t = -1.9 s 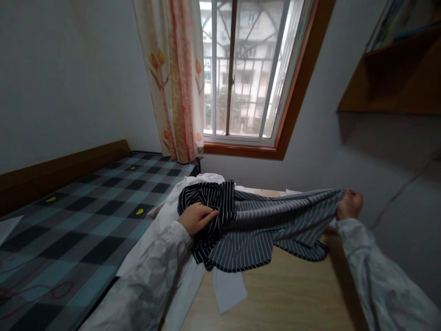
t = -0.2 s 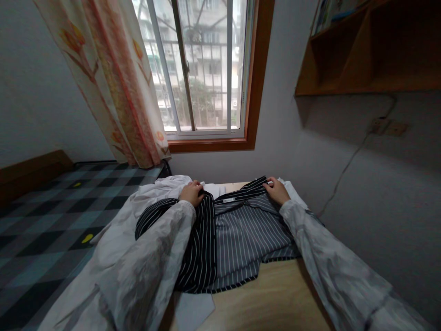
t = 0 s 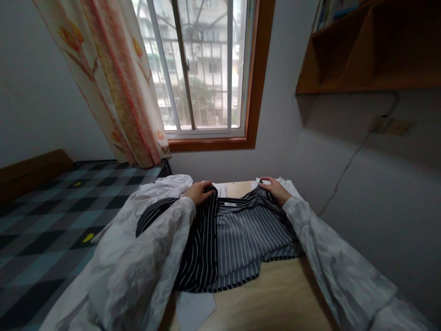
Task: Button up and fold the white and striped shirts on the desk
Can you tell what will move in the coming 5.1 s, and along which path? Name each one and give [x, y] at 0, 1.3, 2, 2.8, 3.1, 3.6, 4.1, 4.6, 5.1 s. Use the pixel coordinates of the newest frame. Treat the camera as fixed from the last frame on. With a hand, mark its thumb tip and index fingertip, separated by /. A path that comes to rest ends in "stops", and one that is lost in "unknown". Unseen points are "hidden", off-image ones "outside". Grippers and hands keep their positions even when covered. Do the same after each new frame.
left hand: [215, 192]/[215, 190] [226, 204]/[226, 205] [228, 207]/[230, 207] [228, 205]/[229, 207] [228, 204]/[228, 208] [228, 205]/[228, 209] [228, 205]/[229, 208] [229, 205]/[230, 206] [228, 203]/[228, 204]
right hand: [258, 184]/[260, 179] [234, 206]/[232, 206] [230, 207]/[231, 207] [230, 208]/[228, 205] [230, 209]/[228, 208] [231, 208]/[229, 207] [231, 206]/[230, 206] [232, 206]/[231, 204] [237, 201]/[235, 200]

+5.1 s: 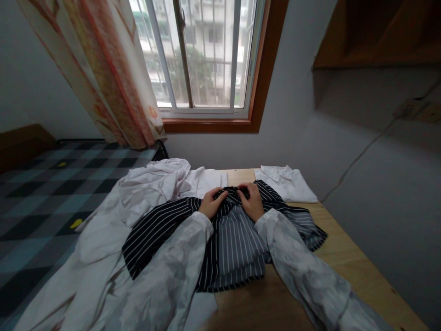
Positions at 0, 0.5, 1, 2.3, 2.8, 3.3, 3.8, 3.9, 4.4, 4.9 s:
left hand: [229, 192]/[229, 193] [225, 175]/[222, 179] [220, 173]/[219, 166] [225, 197]/[223, 198] [228, 202]/[226, 199] [230, 198]/[231, 197] [233, 195]/[230, 194] stops
right hand: [239, 191]/[237, 190] [248, 201]/[246, 199] [242, 190]/[243, 188] [231, 199]/[230, 199] [232, 201]/[232, 202] [235, 196]/[234, 198] [234, 198]/[232, 196] [234, 197]/[232, 195] [231, 197]/[232, 195] [233, 194]/[234, 195]

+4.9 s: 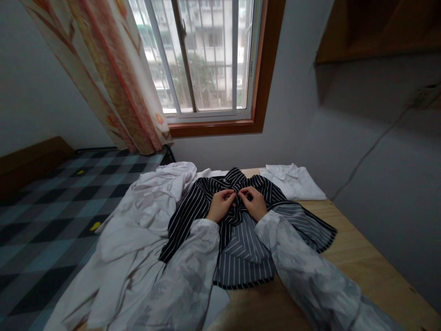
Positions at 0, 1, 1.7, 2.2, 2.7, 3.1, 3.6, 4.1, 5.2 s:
left hand: [238, 193]/[237, 193] [241, 198]/[240, 200] [235, 189]/[232, 191] [224, 183]/[222, 187] [237, 196]/[230, 200] [237, 201]/[235, 201] [240, 202]/[239, 202] [240, 202]/[240, 202] [240, 200]/[237, 200]

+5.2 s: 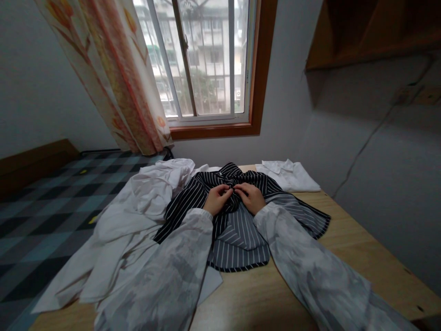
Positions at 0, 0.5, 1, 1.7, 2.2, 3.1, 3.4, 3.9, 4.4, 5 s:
left hand: [235, 190]/[232, 191] [236, 190]/[233, 193] [235, 188]/[233, 191] [235, 200]/[224, 194] [237, 191]/[237, 192] [240, 192]/[240, 196] [239, 189]/[238, 197] [239, 191]/[240, 194] stops
right hand: [236, 190]/[232, 190] [236, 191]/[236, 192] [237, 189]/[235, 190] [244, 191]/[242, 191] [242, 192]/[242, 192] [240, 192]/[238, 194] stops

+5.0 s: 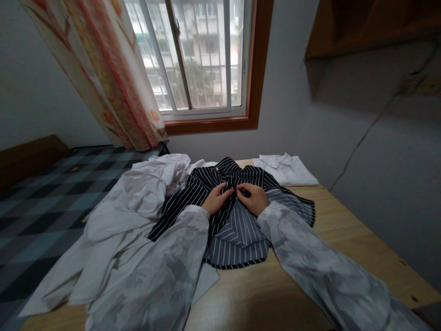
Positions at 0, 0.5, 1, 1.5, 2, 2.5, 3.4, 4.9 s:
left hand: [236, 188]/[236, 189] [231, 184]/[230, 183] [220, 182]/[213, 178] [222, 211]/[213, 207] [223, 199]/[221, 200] [237, 190]/[235, 193] stops
right hand: [237, 192]/[235, 191] [239, 188]/[238, 191] [244, 194]/[242, 194] [240, 200]/[236, 198] [236, 194]/[235, 195] [242, 185]/[243, 188] [237, 194]/[234, 193] [238, 194]/[237, 193]

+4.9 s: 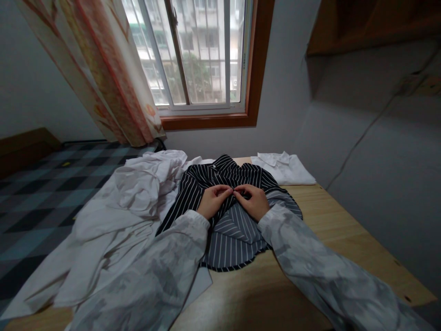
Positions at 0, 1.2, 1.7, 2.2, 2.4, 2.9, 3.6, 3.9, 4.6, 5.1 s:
black shirt with white stripes: [230, 211] [230, 210] [230, 211] [230, 210] [230, 210] [231, 210] [225, 212] [227, 210] [229, 204] [233, 201]
left hand: [235, 191]/[233, 190] [235, 192]/[235, 195] [231, 189]/[227, 196] [224, 180]/[221, 185] [230, 206]/[222, 199] [205, 196]/[202, 199] [194, 186]/[188, 183] [186, 163]/[180, 164] [175, 151]/[170, 149] [224, 206]/[221, 203]
right hand: [235, 192]/[234, 192] [238, 190]/[237, 193] [235, 192]/[234, 195] [253, 190]/[251, 189] [259, 195]/[257, 194] [268, 180]/[269, 182] [244, 177]/[249, 177] [254, 158]/[257, 159] [272, 155]/[275, 148] [250, 200]/[251, 194]

